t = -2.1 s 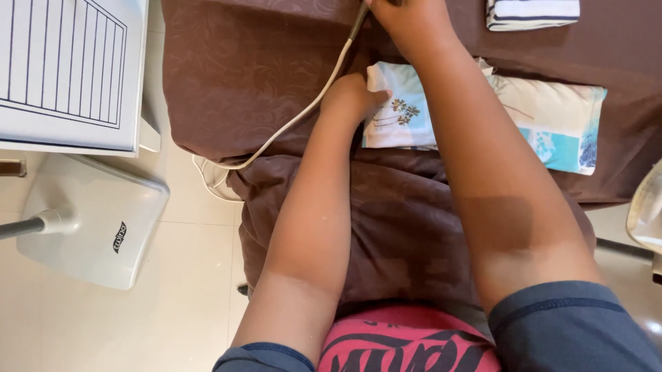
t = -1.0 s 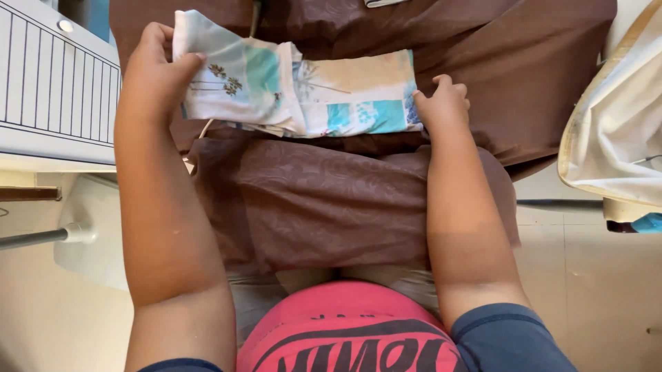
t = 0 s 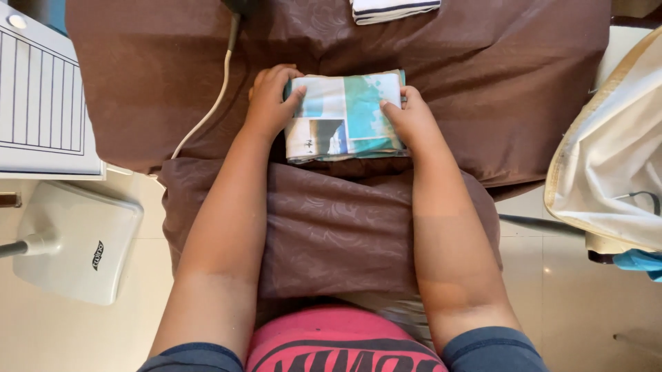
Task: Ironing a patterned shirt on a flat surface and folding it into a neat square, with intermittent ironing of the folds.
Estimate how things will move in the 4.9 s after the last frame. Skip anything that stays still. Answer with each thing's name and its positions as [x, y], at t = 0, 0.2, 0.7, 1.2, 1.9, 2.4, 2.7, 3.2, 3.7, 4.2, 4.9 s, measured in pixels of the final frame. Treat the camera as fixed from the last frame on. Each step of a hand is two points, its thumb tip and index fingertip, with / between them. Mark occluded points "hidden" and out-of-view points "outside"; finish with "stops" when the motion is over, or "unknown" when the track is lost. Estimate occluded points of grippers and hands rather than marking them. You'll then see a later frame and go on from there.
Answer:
tropical patterned shirt: [345, 116] [334, 104] [319, 105] [275, 119] [277, 126] [259, 142] [260, 126] [218, 116] stops
black corded clothes iron: [239, 5] [239, 5] [239, 5] [239, 5] [239, 5] [239, 5] [239, 5] [239, 5] [245, 17] [272, 134] [281, 135]
left hand: [302, 89]/[302, 80] [305, 81]/[304, 82] [303, 93]/[282, 92] [273, 102]/[261, 101] [286, 135]/[241, 104] [289, 130]/[279, 102] [312, 129]/[287, 100] [296, 109]/[282, 93] [249, 99]/[222, 74] [201, 104]/[205, 97] [214, 101]/[212, 96]
right hand: [384, 102]/[390, 98] [389, 104]/[396, 103] [394, 103]/[412, 102] [363, 93]/[375, 91] [350, 122]/[375, 94] [296, 128]/[289, 104] [310, 136]/[315, 99] [242, 13]/outside outside [257, 80]/[260, 112] [268, 143]/[285, 101]

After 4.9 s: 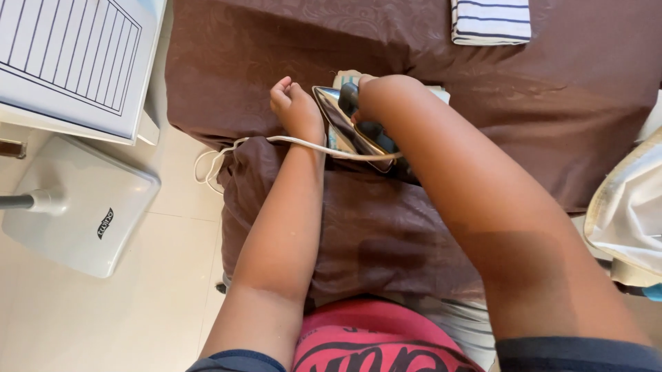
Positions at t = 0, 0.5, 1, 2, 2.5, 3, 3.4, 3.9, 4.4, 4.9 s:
tropical patterned shirt: [350, 85] [350, 85] [427, 107] [430, 101] [356, 114] [363, 108] [379, 109] [385, 108] [388, 107] [391, 109]
black corded clothes iron: [362, 129] [361, 129] [374, 127] [379, 114] [386, 110] [403, 111] [421, 120] [429, 122] [442, 125] [467, 128]
left hand: [295, 86]/[291, 81] [341, 140]/[323, 153] [335, 146]/[315, 137] [359, 151]/[358, 137] [358, 152]/[352, 134] [362, 151]/[358, 135] [370, 147]/[363, 121] [368, 150]/[359, 124] stops
right hand: [352, 134]/[370, 98] [349, 114]/[364, 93] [348, 120]/[378, 103] [351, 99]/[378, 90] [362, 86]/[399, 85] [386, 83]/[421, 85] [409, 92]/[445, 94] [418, 97]/[454, 99] [434, 100]/[471, 105] [465, 99]/[499, 109]

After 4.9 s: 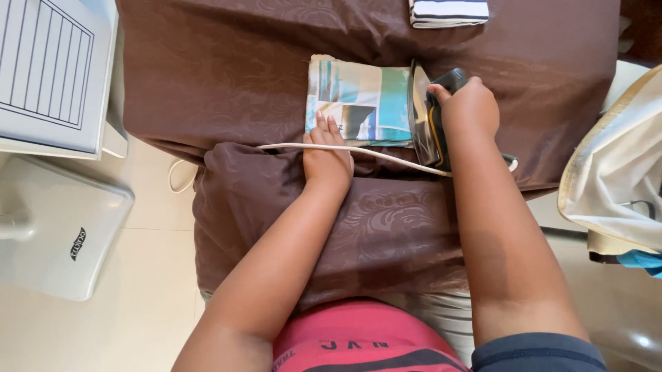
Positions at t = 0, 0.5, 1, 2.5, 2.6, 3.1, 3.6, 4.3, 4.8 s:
tropical patterned shirt: [360, 102] [364, 104] [365, 102] [349, 85] [349, 85] [349, 85] [347, 115] [358, 102] [362, 103]
black corded clothes iron: [437, 116] [447, 121] [464, 112] [375, 120] [372, 114] [360, 100] [363, 92] [401, 103] [436, 111]
left hand: [340, 149]/[329, 120] [343, 154]/[330, 122] [365, 152]/[365, 126] [306, 133]/[293, 116] [304, 134]/[292, 115] [303, 135]/[294, 116] [329, 120]/[318, 79] [349, 119]/[320, 84] unknown
right hand: [433, 88]/[466, 95] [442, 91]/[474, 98] [461, 99]/[487, 97] [349, 130]/[367, 107] [345, 115]/[368, 98] [336, 95]/[362, 77] [344, 84]/[370, 71] [389, 79]/[417, 83] [431, 84]/[462, 83]

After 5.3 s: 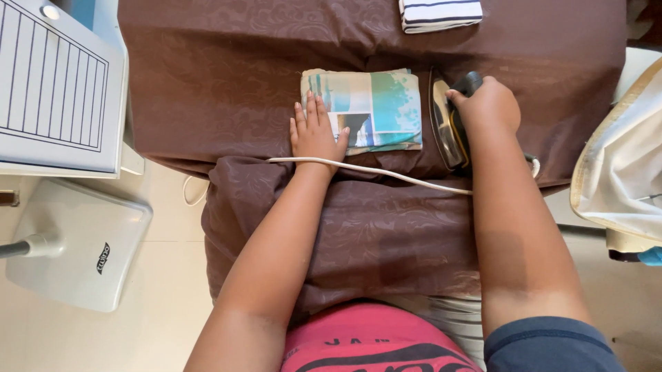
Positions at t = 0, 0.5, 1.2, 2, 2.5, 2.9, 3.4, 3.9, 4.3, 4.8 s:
tropical patterned shirt: [362, 112] [366, 108] [395, 66] [400, 124] [391, 128] [380, 132] [342, 127] [342, 127] [342, 127] [349, 108]
black corded clothes iron: [457, 119] [475, 124] [474, 126] [480, 122] [485, 124] [498, 119] [399, 121] [388, 147] [383, 144] [381, 136]
left hand: [347, 134]/[318, 100] [336, 110]/[313, 118] [436, 76]/[401, 15] [343, 125]/[321, 133] [341, 136]/[324, 141] [346, 169]/[328, 148] [304, 99]/[291, 129] [272, 74]/[293, 108] [304, 90]/[297, 118] [350, 157]/[318, 175]
right hand: [450, 97]/[479, 96] [461, 106]/[485, 104] [458, 105]/[485, 111] [474, 94]/[499, 99] [481, 101]/[512, 98] [485, 101]/[521, 113] [376, 124]/[404, 108] [368, 162]/[393, 142] [358, 156]/[387, 137] [358, 141]/[391, 123]

